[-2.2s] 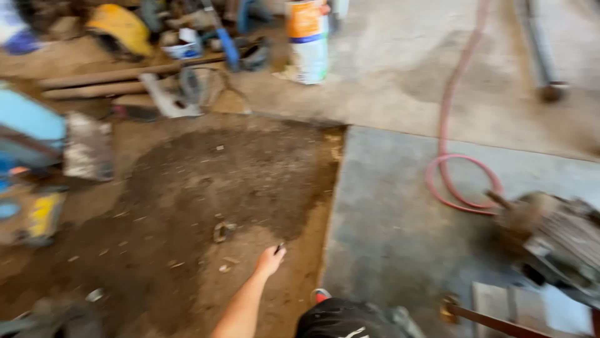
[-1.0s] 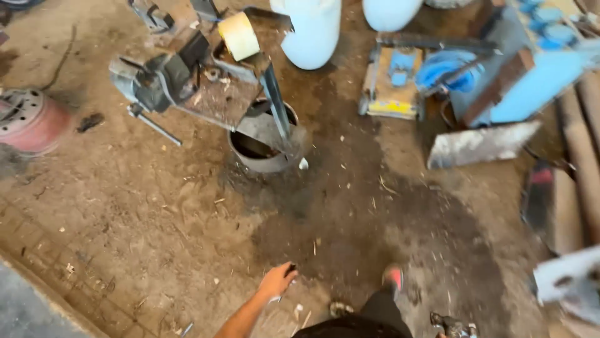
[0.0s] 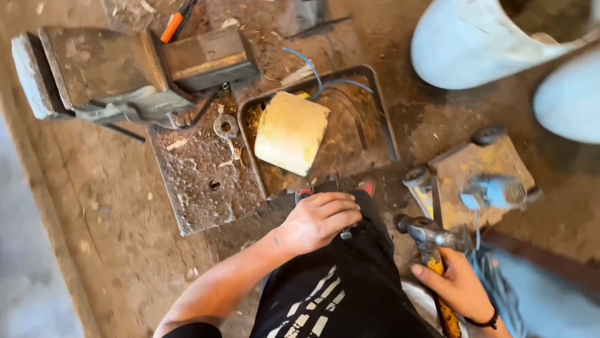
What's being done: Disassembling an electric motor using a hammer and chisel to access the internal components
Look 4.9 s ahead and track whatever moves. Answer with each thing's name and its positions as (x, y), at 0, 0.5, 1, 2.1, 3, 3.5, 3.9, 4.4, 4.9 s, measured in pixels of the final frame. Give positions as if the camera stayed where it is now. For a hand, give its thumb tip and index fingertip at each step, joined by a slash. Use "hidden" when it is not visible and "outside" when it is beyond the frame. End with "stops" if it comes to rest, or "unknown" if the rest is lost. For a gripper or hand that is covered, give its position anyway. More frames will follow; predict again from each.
ball-peen hammer with yellow handle: (433, 261) (462, 161) (473, 149) (462, 154) (490, 72) (398, 108) (470, 93) (455, 126) (451, 131)
thin steel chisel: (345, 233) (349, 187) (341, 184) (339, 143) (342, 124) (345, 124) (345, 194) (336, 164) (342, 153)
left hand: (348, 216)/(360, 215) (353, 167)/(354, 161) (337, 162)/(343, 159) (342, 132)/(342, 127) (341, 135)/(335, 116) (343, 138)/(336, 114) (349, 172)/(352, 162) (339, 158)/(335, 161) (350, 138)/(347, 132)
right hand: (414, 267)/(418, 264) (456, 178)/(442, 170) (468, 164)/(453, 159) (459, 170)/(448, 163) (452, 109)/(434, 99) (404, 122)/(369, 114) (468, 108)/(460, 109) (456, 133)/(463, 138) (455, 142)/(457, 140)

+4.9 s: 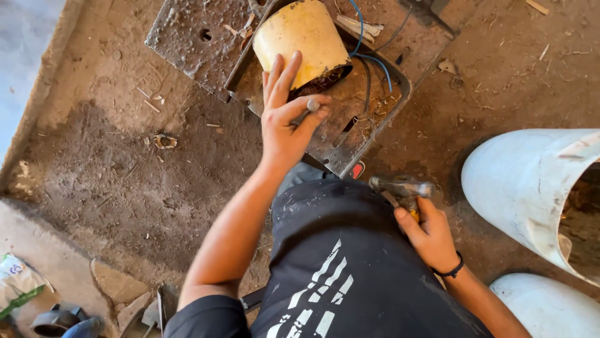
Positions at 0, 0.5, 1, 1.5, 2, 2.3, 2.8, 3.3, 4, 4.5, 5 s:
ball-peen hammer with yellow handle: (409, 202) (424, 199) (424, 190) (419, 189) (399, 152) (348, 124) (417, 138) (436, 197) (418, 195) (408, 195) (408, 196)
thin steel chisel: (307, 110) (306, 97) (315, 108) (321, 110) (328, 104) (322, 109) (313, 118) (264, 141) (272, 128) (304, 117) (320, 121)
cream motor stator housing with wires: (300, 45) (305, 44) (305, 45) (302, 43) (302, 45) (297, 47) (294, 52) (297, 57) (282, 62) (296, 53) (299, 53)
left hand: (326, 108)/(329, 99) (320, 92)/(324, 83) (323, 97)/(330, 89) (323, 101)/(336, 93) (318, 99)/(339, 93) (324, 102)/(333, 93) (312, 108)/(324, 104) (278, 133)/(281, 128) (278, 129)/(282, 125) (308, 124)/(303, 122) (328, 116)/(331, 107)
right hand: (400, 212)/(405, 213) (416, 208)/(414, 199) (417, 201)/(418, 195) (410, 198)/(410, 184) (401, 174)/(402, 133) (360, 139)/(359, 108) (409, 156)/(413, 131) (427, 195)/(429, 206) (409, 197)/(418, 202) (399, 199)/(407, 199) (400, 203)/(406, 198)

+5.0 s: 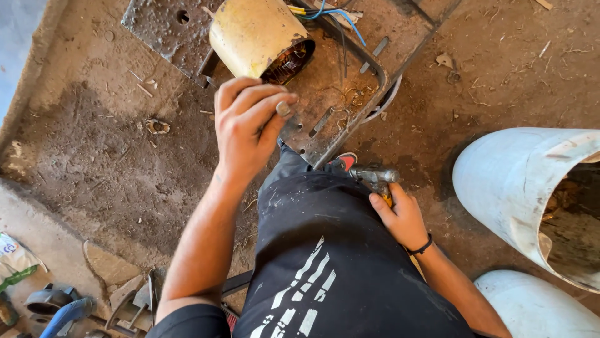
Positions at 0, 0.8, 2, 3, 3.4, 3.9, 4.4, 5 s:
ball-peen hammer with yellow handle: (382, 191) (389, 188) (354, 103) (445, 143) (429, 149) (401, 139) (361, 117) (430, 173)
thin steel chisel: (283, 110) (289, 79) (289, 78) (281, 85) (284, 90) (288, 94) (289, 94) (272, 96)
cream motor stator housing with wires: (260, 38) (265, 30) (250, 34) (243, 30) (248, 29) (248, 33) (245, 36) (245, 27)
left hand: (291, 105)/(295, 96) (292, 75)/(294, 71) (280, 83)/(287, 72) (273, 81)/(282, 78) (273, 82)/(282, 79) (277, 84)/(283, 79) (272, 90)/(283, 80) (260, 86)/(272, 83)
right hand: (373, 196)/(382, 193) (382, 194)/(385, 182) (341, 121)/(349, 78) (413, 157)/(412, 145) (403, 156)/(401, 155) (373, 151)/(382, 151) (348, 134)/(360, 105) (408, 175)/(409, 171)

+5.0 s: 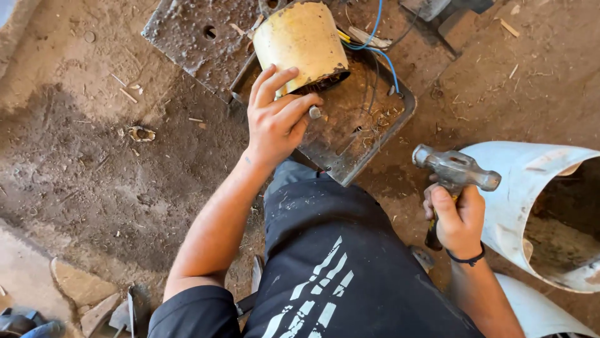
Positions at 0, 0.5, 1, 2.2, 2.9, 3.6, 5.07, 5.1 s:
ball-peen hammer with yellow handle: (448, 186) (435, 176) (379, 145) (404, 114) (405, 119) (405, 119) hidden hidden
thin steel chisel: (315, 113) (321, 108) (327, 107) (249, 14) (249, 14) hidden hidden hidden
cream motor stator housing with wires: (300, 47) (300, 47) (303, 50) (301, 35) (303, 46) (123, 163) outside outside
left hand: (307, 103)/(319, 101) (318, 102)/(323, 98) (314, 103)/(327, 94) (292, 60)/(290, 2) (302, 91)/outside (77, 196)/(88, 151) outside outside
right hand: (439, 189)/(436, 185) (425, 183)/(423, 175) (372, 158)/(386, 138) (372, 94)/(377, 89) (349, 78)/(356, 77) (161, 194)/(135, 115) outside outside

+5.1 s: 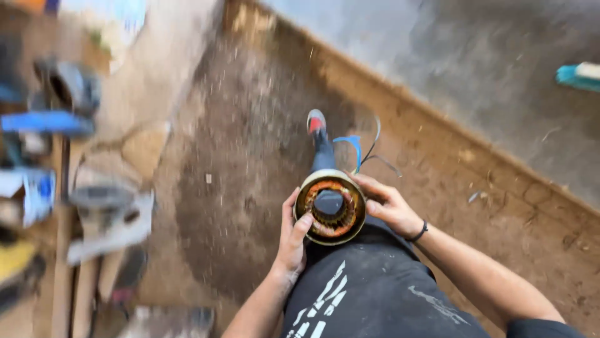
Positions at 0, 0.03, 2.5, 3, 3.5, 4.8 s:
cream motor stator housing with wires: (330, 207) (328, 192) hidden hidden hidden hidden
left hand: (307, 214)/(296, 190) (306, 197)/(296, 173) unknown
right hand: (365, 204)/(350, 179) (365, 188)/(351, 163) unknown

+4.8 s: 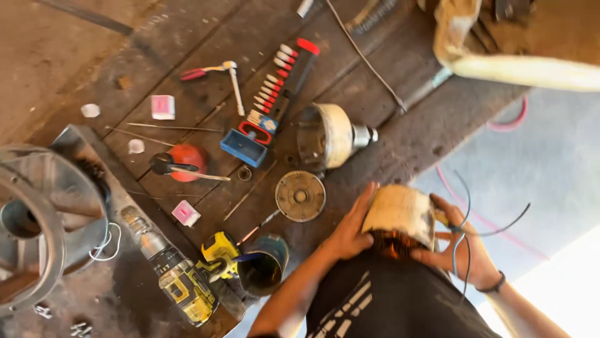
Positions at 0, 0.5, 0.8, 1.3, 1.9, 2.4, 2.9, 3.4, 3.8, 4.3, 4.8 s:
cream motor stator housing with wires: (399, 220) (439, 178) (437, 139) (432, 147) stops
motor rotor with cream end cap: (332, 136) (332, 136) (332, 136) (332, 136) (335, 136) (327, 140) (327, 189) (406, 254) (431, 292) (449, 314) (472, 237)
left hand: (369, 241)/(371, 189) (401, 225)/(385, 185) (393, 214)/(375, 193) (368, 193)/(353, 175) (349, 150)/(324, 140) (333, 145)/(318, 163) (331, 208)/(333, 225) (445, 292)/(444, 295) outside/(406, 323) (423, 325)/(427, 274) (461, 266)/(441, 230)
right hand: (416, 254)/(433, 197) (446, 210)/(466, 159) (449, 169)/(466, 107) (465, 165)/(436, 110) (444, 185)/(442, 175) (436, 196)/(433, 184) (433, 219)/(416, 205) (426, 267)/(396, 251) (476, 313)/(401, 257) (461, 328)/(424, 287) (496, 221)/(468, 212)

